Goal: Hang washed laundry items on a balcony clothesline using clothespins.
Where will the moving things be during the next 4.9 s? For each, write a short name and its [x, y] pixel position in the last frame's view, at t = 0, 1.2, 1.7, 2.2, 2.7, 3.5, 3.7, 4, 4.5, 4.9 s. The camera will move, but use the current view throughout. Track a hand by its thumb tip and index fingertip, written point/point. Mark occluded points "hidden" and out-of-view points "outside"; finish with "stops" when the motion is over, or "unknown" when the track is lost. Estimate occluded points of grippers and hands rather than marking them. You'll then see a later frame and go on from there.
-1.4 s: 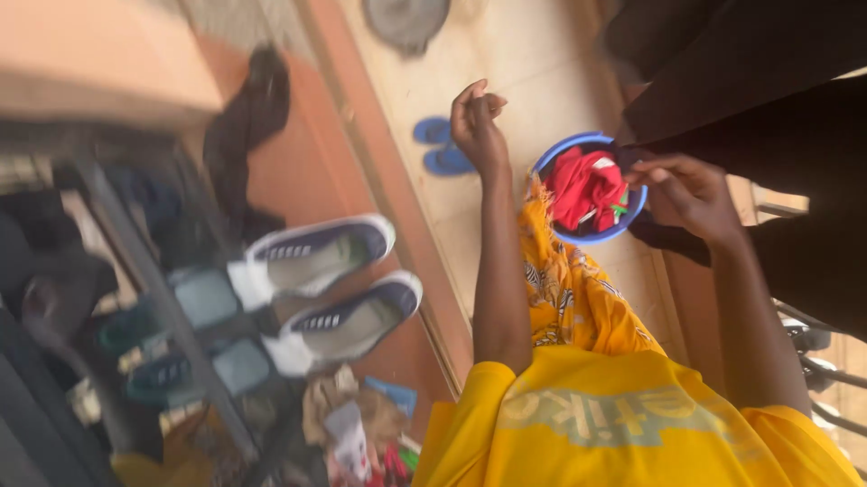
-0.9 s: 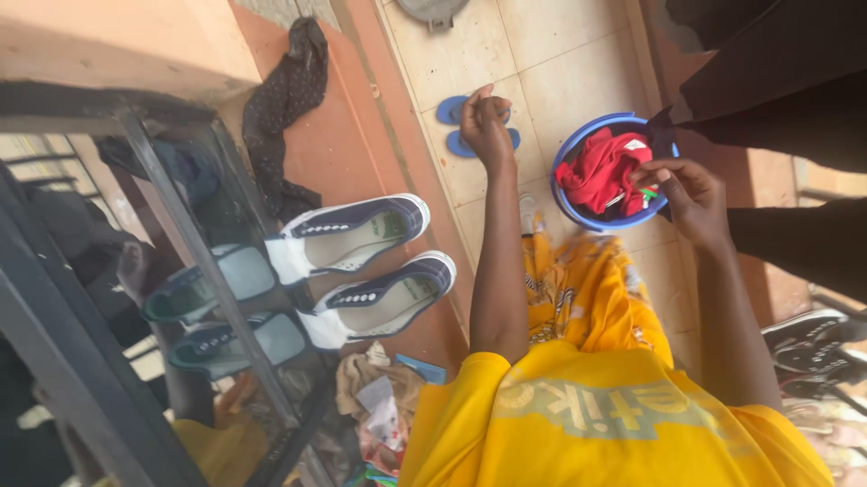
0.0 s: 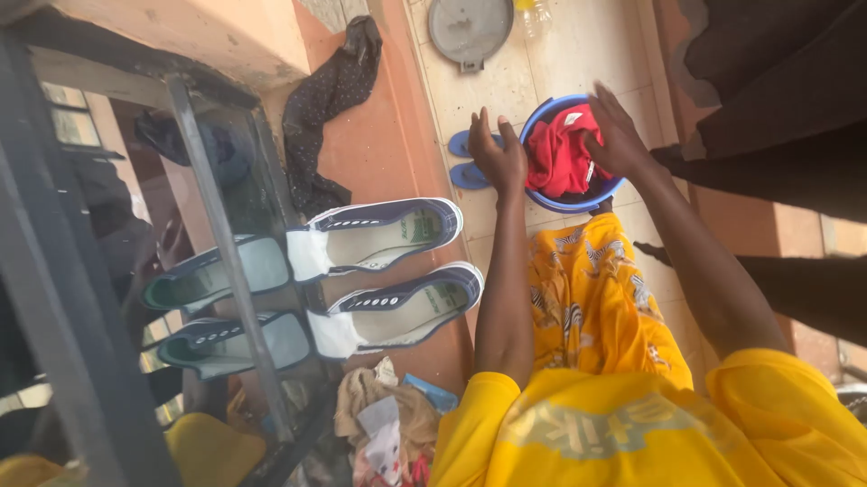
red garment: [559, 153] [559, 153] [559, 153] [559, 153] [558, 156] [563, 163] [559, 167] [568, 167] [567, 180] [560, 173]
green clothespin: hidden [610, 152] [601, 165] [601, 181] [561, 190] hidden hidden hidden hidden [618, 199]
left hand: [504, 120]/[484, 109] [576, 181]/[570, 173] [562, 184]/[558, 178] [551, 191]/[546, 185] [555, 177]/[527, 176] [548, 176]/[548, 172] [534, 175]/[535, 165] [542, 196]/[545, 188] [542, 237]/[544, 236] [576, 212]/[550, 186]
right hand: [588, 135]/[593, 94] [614, 154]/[608, 143] [606, 166]/[605, 162] [592, 180]/[592, 180] [551, 188]/[556, 191] [587, 171]/[588, 170] [593, 175]/[595, 175] [610, 171]/[598, 168] [609, 158]/[596, 155] [597, 199]/[587, 187]

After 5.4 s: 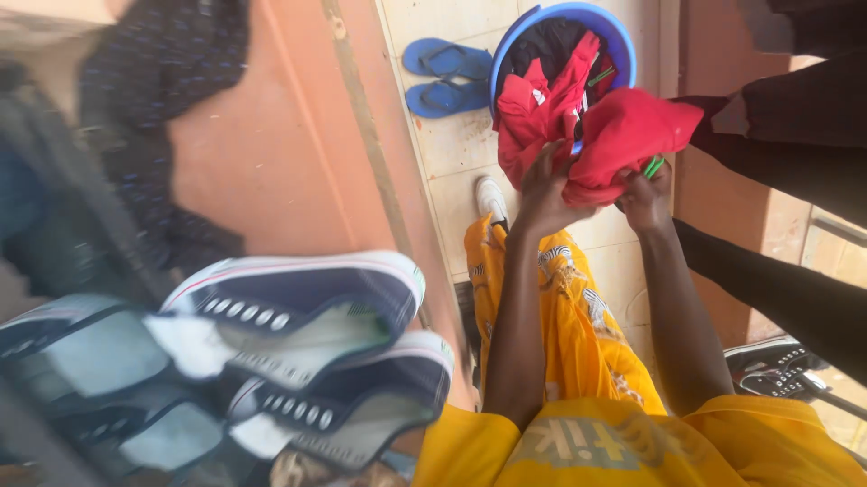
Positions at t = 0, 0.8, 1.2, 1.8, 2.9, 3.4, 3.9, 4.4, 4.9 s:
red garment: [603, 138] [822, 110] outside outside outside outside outside outside outside
green clothespin: [653, 166] outside outside [823, 198] hidden hidden hidden outside outside
left hand: [594, 207]/[578, 150] [733, 38]/[753, 21] outside unknown
right hand: [624, 172]/[624, 155] [865, 207]/outside [829, 225]/[850, 193] [757, 190]/[835, 107] unknown

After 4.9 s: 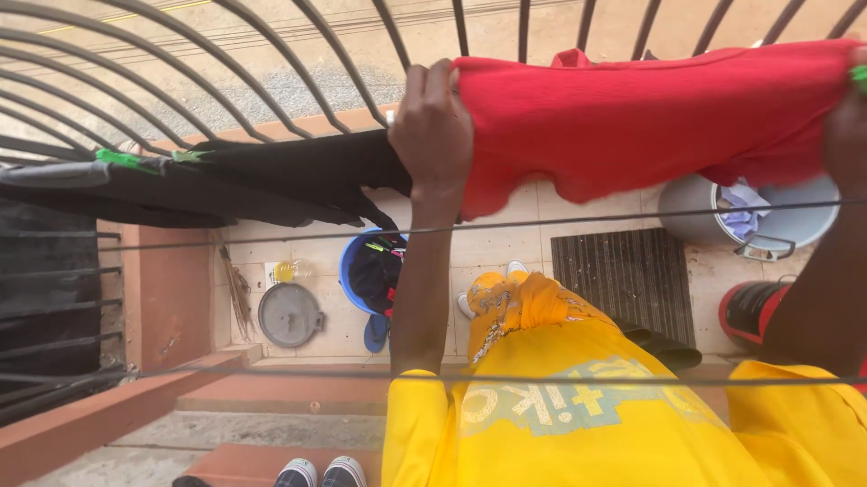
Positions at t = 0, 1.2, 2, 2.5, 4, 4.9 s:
red garment: [643, 122] [474, 156] [483, 164] [474, 159] [608, 151] [673, 148]
green clothespin: [859, 78] [846, 164] outside [850, 162] [644, 117] [465, 153]
left hand: [453, 74]/[449, 71] [799, 167]/[821, 142] [759, 115]/[779, 73] [781, 94]/[785, 82] [500, 135]/[498, 116] [466, 156]/[457, 123]
right hand: [842, 93]/[848, 61] [840, 159]/[803, 83] outside/[857, 113] [819, 129]/[822, 105] [646, 132]/[673, 82] [477, 148]/[482, 147]

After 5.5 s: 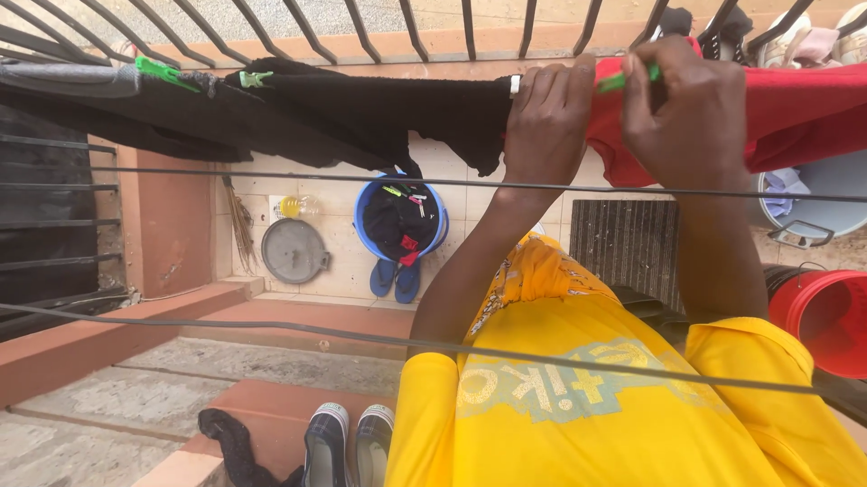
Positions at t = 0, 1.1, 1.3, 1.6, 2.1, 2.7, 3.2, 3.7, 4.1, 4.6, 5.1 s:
red garment: [765, 115] [535, 162] stops
black garment: [398, 219] [398, 219] [398, 219] [398, 219] [398, 219] [398, 219] [398, 219] [398, 219] [398, 219] [398, 226] [377, 227]
left hand: [573, 98]/[586, 55] [529, 177]/[520, 135] [400, 211]/[395, 193] [265, 262]/[259, 252] [323, 281]/[319, 276] [384, 259]/[382, 258] [421, 229]/[420, 228] [434, 223]/[434, 221] [436, 227]/[437, 225] [438, 225]/[438, 223] [413, 225]/[424, 236]
right hand: [633, 59]/[634, 70] [576, 132]/[626, 62] [501, 168]/[512, 120] [379, 222]/[369, 211] [381, 268]/[376, 269] [419, 212]/[420, 215] [423, 189]/[419, 188] [421, 199]/[421, 198] [434, 202]/[423, 198] [434, 214]/[432, 205] [437, 227]/[434, 231]

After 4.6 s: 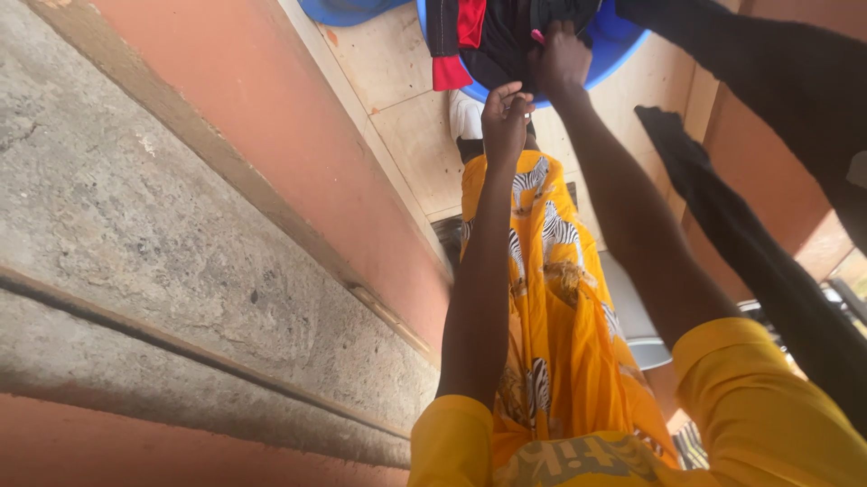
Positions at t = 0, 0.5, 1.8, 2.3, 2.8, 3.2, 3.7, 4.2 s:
black garment: [515, 41] [543, 77] [541, 164] [552, 279] [608, 439] outside hidden hidden
pink clothespin: [536, 35] [553, 141] hidden [659, 129] [721, 136] [846, 348] hidden hidden
left hand: [520, 94]/[519, 82] [524, 78]/[486, 73] [586, 299]/[567, 289] [531, 361]/[520, 314] outside outside outside unknown
right hand: [531, 51]/[551, 33] [544, 162]/[534, 163] [553, 39]/[541, 42] [611, 144]/[601, 116] [661, 173]/[655, 135] [837, 152]/[860, 96] unknown

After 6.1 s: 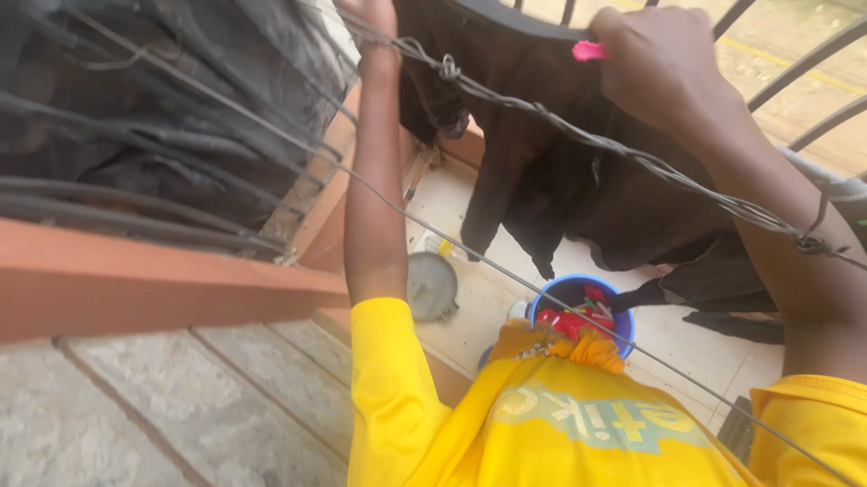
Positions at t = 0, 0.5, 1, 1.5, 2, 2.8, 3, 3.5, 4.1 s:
black garment: [508, 95] [570, 78] [570, 112] [568, 112] [565, 129] [538, 124] [541, 131] [556, 125] [579, 118]
pink clothespin: [589, 51] outside outside [649, 19] [658, 11] [654, 50] [649, 51] [640, 108] hidden
white clothespin: hidden hidden hidden hidden hidden [631, 33] [623, 44] [614, 83] [618, 38]
left hand: outside [618, 8]/outside [597, 6]/[592, 6] [584, 29]/[612, 33] [591, 27]/[603, 32] [596, 58]/[592, 46] [597, 55]/[593, 45] [597, 63]/[594, 45] [601, 56]/[593, 40]
right hand: [621, 48]/[624, 49] outside [646, 32]/[658, 20] [629, 61]/[637, 48] [634, 59]/[639, 46] [634, 25]/[643, 12] [636, 37]/[642, 18] [625, 91]/[632, 85] [647, 42]/[636, 47]

